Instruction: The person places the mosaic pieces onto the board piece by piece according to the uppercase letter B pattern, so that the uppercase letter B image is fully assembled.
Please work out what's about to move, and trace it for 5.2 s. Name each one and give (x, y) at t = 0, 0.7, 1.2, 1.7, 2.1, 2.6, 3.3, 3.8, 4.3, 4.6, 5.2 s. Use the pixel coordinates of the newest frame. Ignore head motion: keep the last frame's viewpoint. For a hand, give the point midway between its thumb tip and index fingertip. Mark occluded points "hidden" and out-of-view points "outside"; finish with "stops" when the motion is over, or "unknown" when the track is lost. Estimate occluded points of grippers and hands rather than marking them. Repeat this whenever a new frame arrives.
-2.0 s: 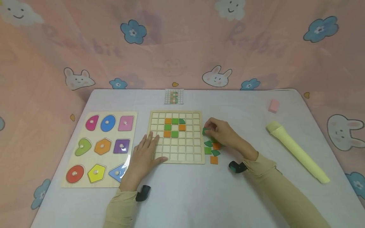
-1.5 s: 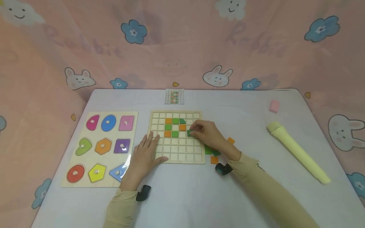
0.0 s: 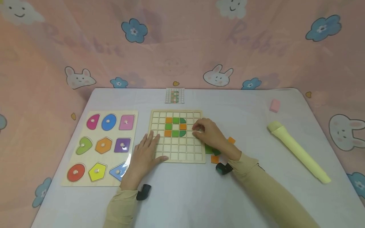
light green square tile: (215, 138) (215, 138) (214, 138) (207, 131) (187, 134) (172, 137) (167, 140) stops
orange square tile: (217, 146) (217, 146) (217, 146) (217, 146) (217, 146) (217, 146) (217, 146) (217, 146) (217, 146) (217, 144) (215, 137)
right hand: (198, 132) (220, 135) (219, 138) (211, 131) (192, 133) (178, 136) (174, 140) (194, 139) (212, 143) (220, 145) (219, 137)

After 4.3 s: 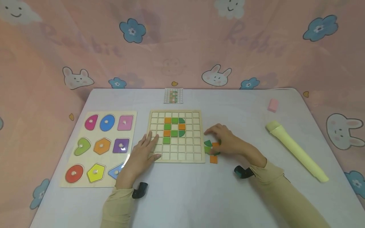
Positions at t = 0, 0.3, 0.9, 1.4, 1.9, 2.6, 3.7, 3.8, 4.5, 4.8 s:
orange square tile: (216, 145) (215, 144) (214, 137) (191, 137) (177, 140) (174, 140) stops
right hand: (211, 143) (219, 145) (218, 137) (197, 137) (183, 139) (180, 140) (219, 139) (222, 139) (229, 142) (226, 142)

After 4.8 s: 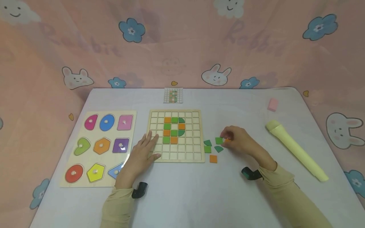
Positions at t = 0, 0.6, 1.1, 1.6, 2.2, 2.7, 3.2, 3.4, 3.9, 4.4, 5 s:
dark green quarter-circle tile: (218, 149) (218, 149) (218, 150) (216, 145) (195, 136) (182, 139) stops
right hand: (226, 142) (222, 141) (220, 142) (220, 148) (200, 137) (186, 139) (186, 140) (187, 141) (201, 141) (213, 141) (224, 142)

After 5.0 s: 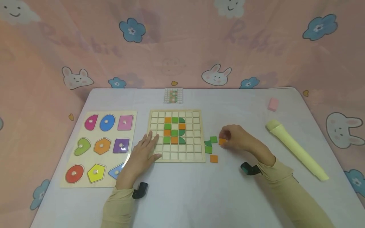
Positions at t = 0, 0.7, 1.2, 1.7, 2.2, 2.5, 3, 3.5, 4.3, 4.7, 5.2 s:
orange square tile: (222, 142) (192, 139) (171, 148) (167, 148) stops
light green square tile: (213, 139) (213, 139) (213, 139) (213, 139) (213, 139) (213, 139) (215, 138) (218, 137) (196, 139) (186, 144) (182, 147)
right hand: (225, 142) (195, 141) (175, 148) (171, 149) (176, 149) (191, 146) (209, 144) (219, 139) (200, 140) (191, 144) (186, 147)

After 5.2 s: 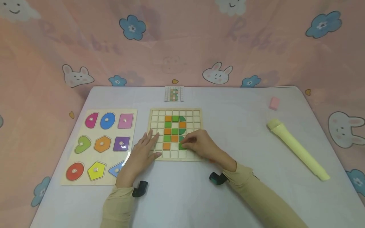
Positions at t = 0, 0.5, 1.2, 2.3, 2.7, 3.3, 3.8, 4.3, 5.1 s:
light green square tile: (208, 149) (208, 149) (208, 149) (210, 142) (209, 141) (200, 140) (183, 151) (170, 154) (166, 154)
right hand: (187, 146) (189, 145) (207, 144) (212, 141) (215, 142) (205, 141) (189, 152) (176, 155) (173, 156)

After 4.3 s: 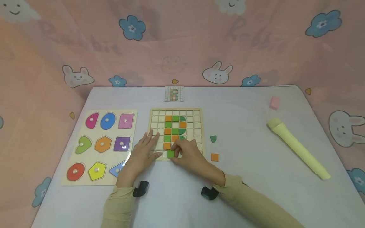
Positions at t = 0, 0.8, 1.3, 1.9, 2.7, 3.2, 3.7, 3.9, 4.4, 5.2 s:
orange square tile: (214, 157) (214, 157) (214, 157) (214, 157) (211, 156) (212, 156) (202, 148) (194, 149) (181, 153) (175, 154)
right hand: (177, 155) (174, 156) (183, 156) (211, 150) (216, 155) (216, 156) (204, 150) (197, 149) (184, 154) (180, 154)

